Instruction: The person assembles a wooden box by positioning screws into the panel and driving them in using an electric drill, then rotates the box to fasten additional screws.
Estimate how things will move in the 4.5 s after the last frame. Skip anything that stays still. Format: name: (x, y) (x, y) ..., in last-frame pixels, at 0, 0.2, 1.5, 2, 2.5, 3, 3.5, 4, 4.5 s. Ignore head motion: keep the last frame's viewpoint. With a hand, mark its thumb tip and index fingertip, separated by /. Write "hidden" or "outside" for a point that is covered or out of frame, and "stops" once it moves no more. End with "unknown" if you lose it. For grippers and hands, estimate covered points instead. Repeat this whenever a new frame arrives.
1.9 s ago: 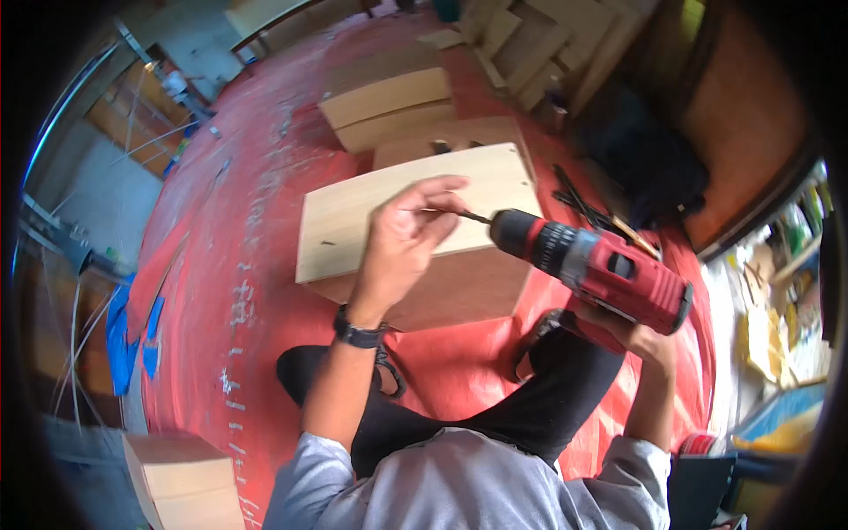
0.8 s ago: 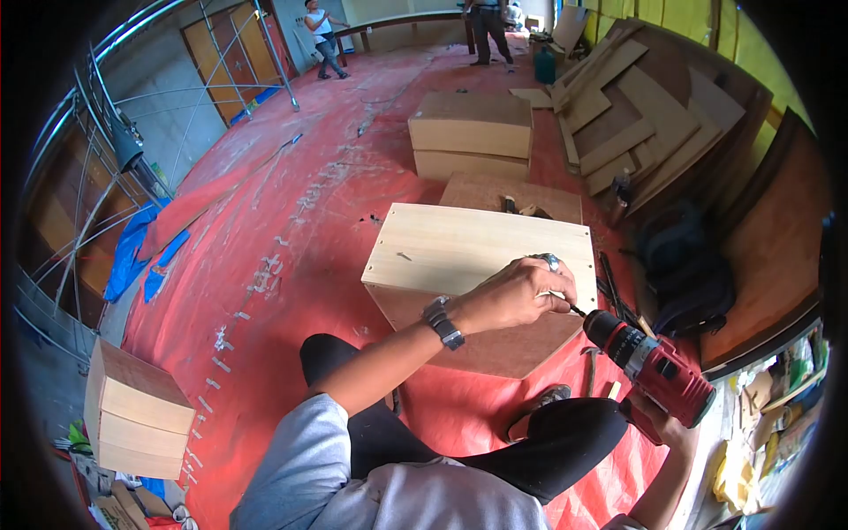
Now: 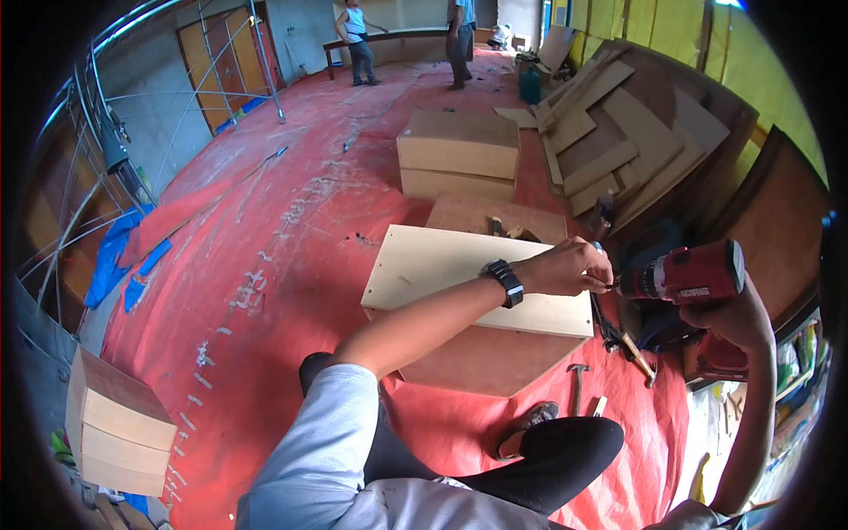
red cordless drill: (692, 276) (690, 249) (645, 196) stops
dark screw: (600, 285) (602, 274) (579, 259) (584, 266) stops
left hand: (604, 290)/(605, 284) (609, 277)/(609, 273) (589, 260)/(593, 254) (581, 260)/(592, 258) (587, 266)/(593, 264) (592, 271)/(592, 265) stops
right hand: (687, 317)/(693, 267) (689, 295)/(692, 245) (663, 239)/(660, 201) (667, 239)/(664, 202) (666, 242)/(662, 208) (667, 249)/(662, 212) (661, 247)/(660, 218) stops

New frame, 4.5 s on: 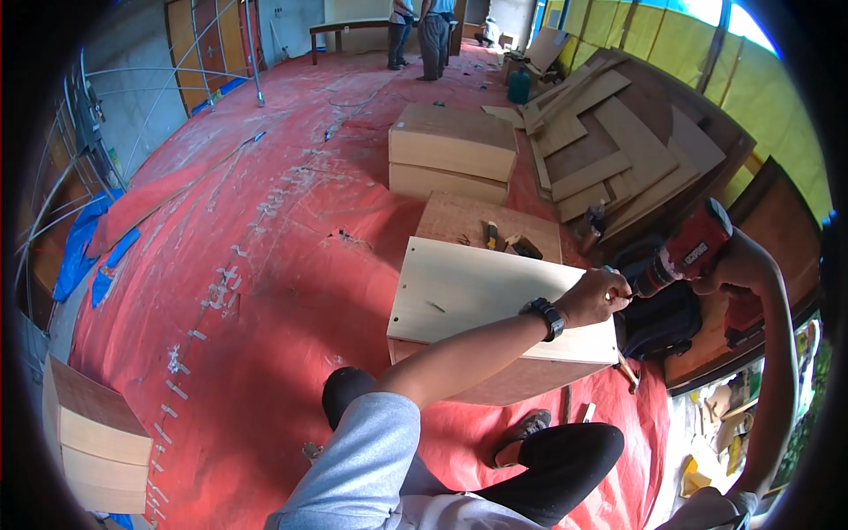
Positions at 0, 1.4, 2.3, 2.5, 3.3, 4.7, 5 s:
red cordless drill: (692, 245) (692, 250) (681, 259) (678, 259) (681, 264) (676, 259) (678, 247)
left hand: (628, 302)/(626, 298) (625, 309)/(625, 305) (609, 307)/(618, 308) (608, 308)/(616, 308) (615, 311)/(618, 308) (657, 289)/(661, 248) (684, 271)/(680, 216)
right hand: (702, 291)/(701, 260) (705, 293)/(708, 271) (691, 302)/(692, 286) (686, 300)/(689, 284) (688, 311)/(690, 297) (691, 309)/(689, 288) (689, 307)/(686, 285)

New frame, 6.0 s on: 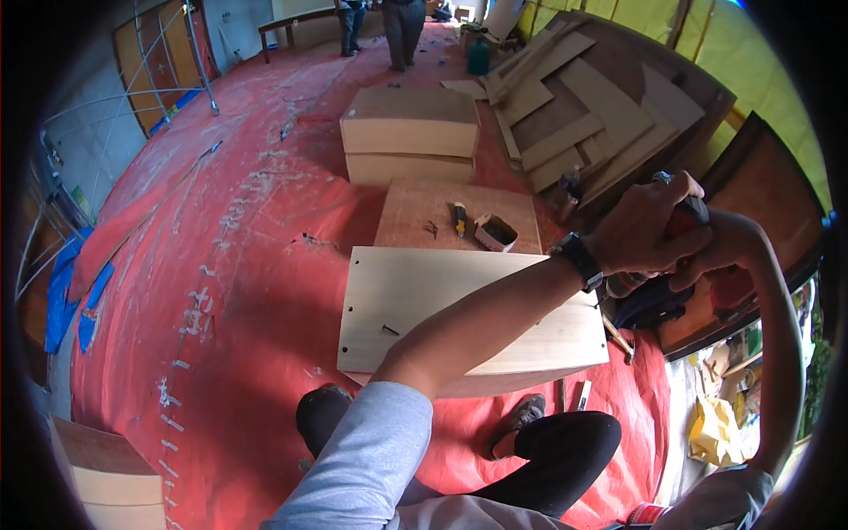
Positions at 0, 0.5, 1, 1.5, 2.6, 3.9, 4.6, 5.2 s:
red cordless drill: (678, 225) (668, 235) (668, 240) (669, 246) (674, 241) (668, 250) (685, 261) (684, 375)
left hand: (702, 244)/(695, 193) (706, 226)/(700, 187) (708, 221)/(702, 191) (713, 229)/(706, 196) (707, 239)/(700, 200) (692, 255)/(689, 216) (650, 293)/(658, 243) (546, 342)/(551, 320)
right hand: (682, 283)/(672, 256) (686, 286)/(685, 265) (689, 286)/(689, 265) (690, 290)/(691, 268) (683, 289)/(677, 267) (672, 295)/(663, 264) (693, 305)/(681, 275) (669, 375)/(683, 358)

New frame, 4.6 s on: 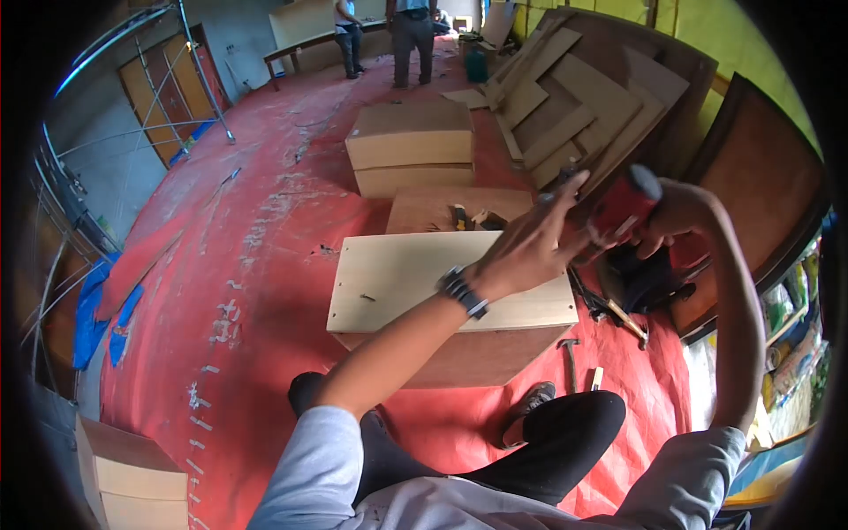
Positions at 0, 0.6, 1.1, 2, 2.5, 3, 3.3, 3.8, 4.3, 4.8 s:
red cordless drill: (623, 208) (676, 341) (609, 445) (613, 471) (608, 475) (605, 477) (605, 477) (605, 477) (605, 477) hidden
left hand: (585, 242)/(585, 194) (504, 303)/(510, 284) (497, 292)/(504, 279) (501, 292)/(498, 286) (400, 293)/(412, 287) (368, 312)/(364, 307) (368, 308)/(364, 296) (368, 298)/(363, 296) (449, 428)/(448, 421) (450, 430)/(451, 416)
right hand: (651, 255)/(636, 228) (664, 345)/(677, 326) (578, 434)/(583, 425) (564, 450)/(566, 445) (565, 458)/(564, 454) (558, 470)/(556, 468) (556, 473)/(553, 472) (581, 449)/(574, 449) (506, 428)/(502, 415) (449, 442)/(439, 418)

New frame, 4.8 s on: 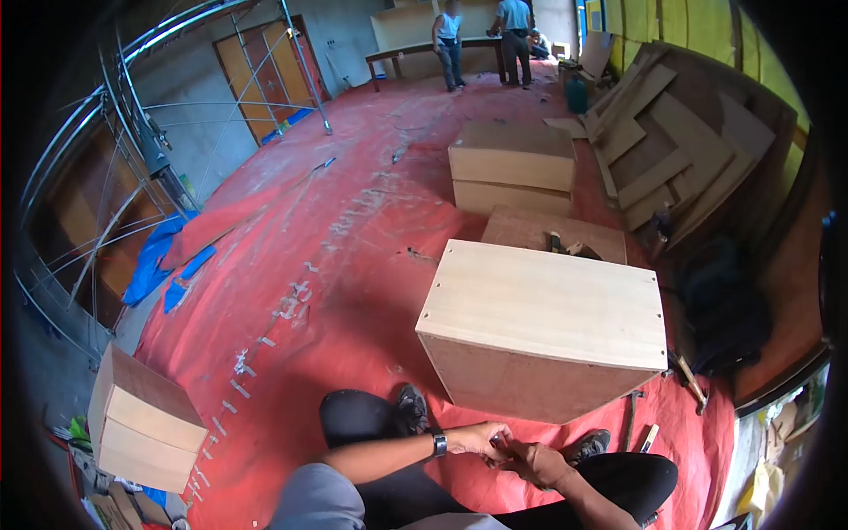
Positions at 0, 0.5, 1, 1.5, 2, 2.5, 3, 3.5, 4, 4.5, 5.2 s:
left hand: (507, 459)/(511, 445) (502, 466)/(512, 446) (503, 451)/(513, 437) (503, 443)/(517, 432) (502, 441)/(516, 429) (506, 440)/(514, 433) (501, 434)/(508, 432) (510, 438)/(517, 434) (506, 442)/(515, 437) stops
right hand: (503, 471)/(500, 444) (508, 462)/(500, 449) (512, 453)/(508, 446) (507, 446)/(509, 439) (511, 439)/(510, 434) (515, 439)/(519, 438) (517, 441)/(520, 435) (520, 430)/(524, 430) stops

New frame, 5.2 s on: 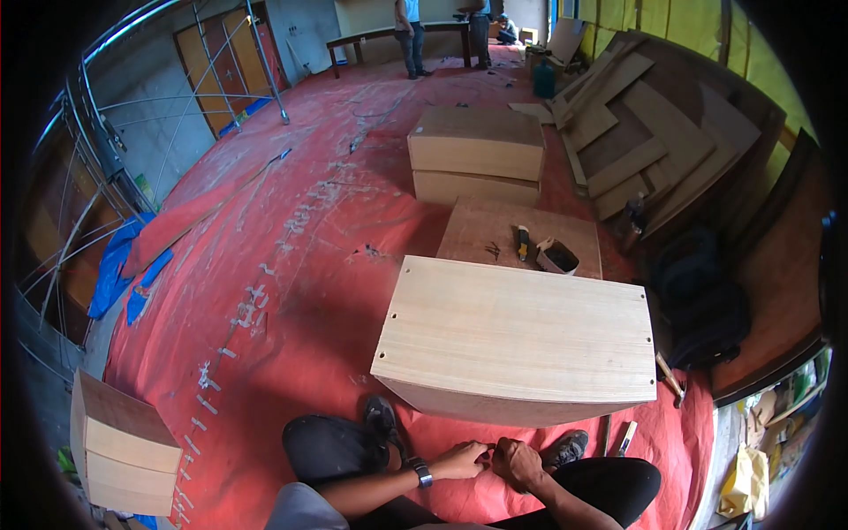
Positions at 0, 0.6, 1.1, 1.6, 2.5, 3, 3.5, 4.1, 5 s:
plywood box with screw holes: (517, 339) (517, 339) (517, 339) (517, 339) (517, 339) (496, 340) (470, 336) (430, 320) (409, 339)
left hand: (484, 465)/(492, 450) (482, 466)/(494, 446) (484, 464)/(493, 450) (482, 462)/(494, 448) (496, 469)/(512, 457) (436, 297)/(431, 260) (396, 296)/(384, 267) (318, 289)/(303, 273) (276, 290)/(280, 283)
right hand: (495, 453)/(501, 450) (495, 452)/(502, 449) (492, 456)/(500, 450) (494, 454)/(501, 451) (495, 463)/(500, 456) (484, 480)/(486, 476) (478, 492)/(480, 486) (599, 420)/(601, 412) (582, 275)/(585, 275)

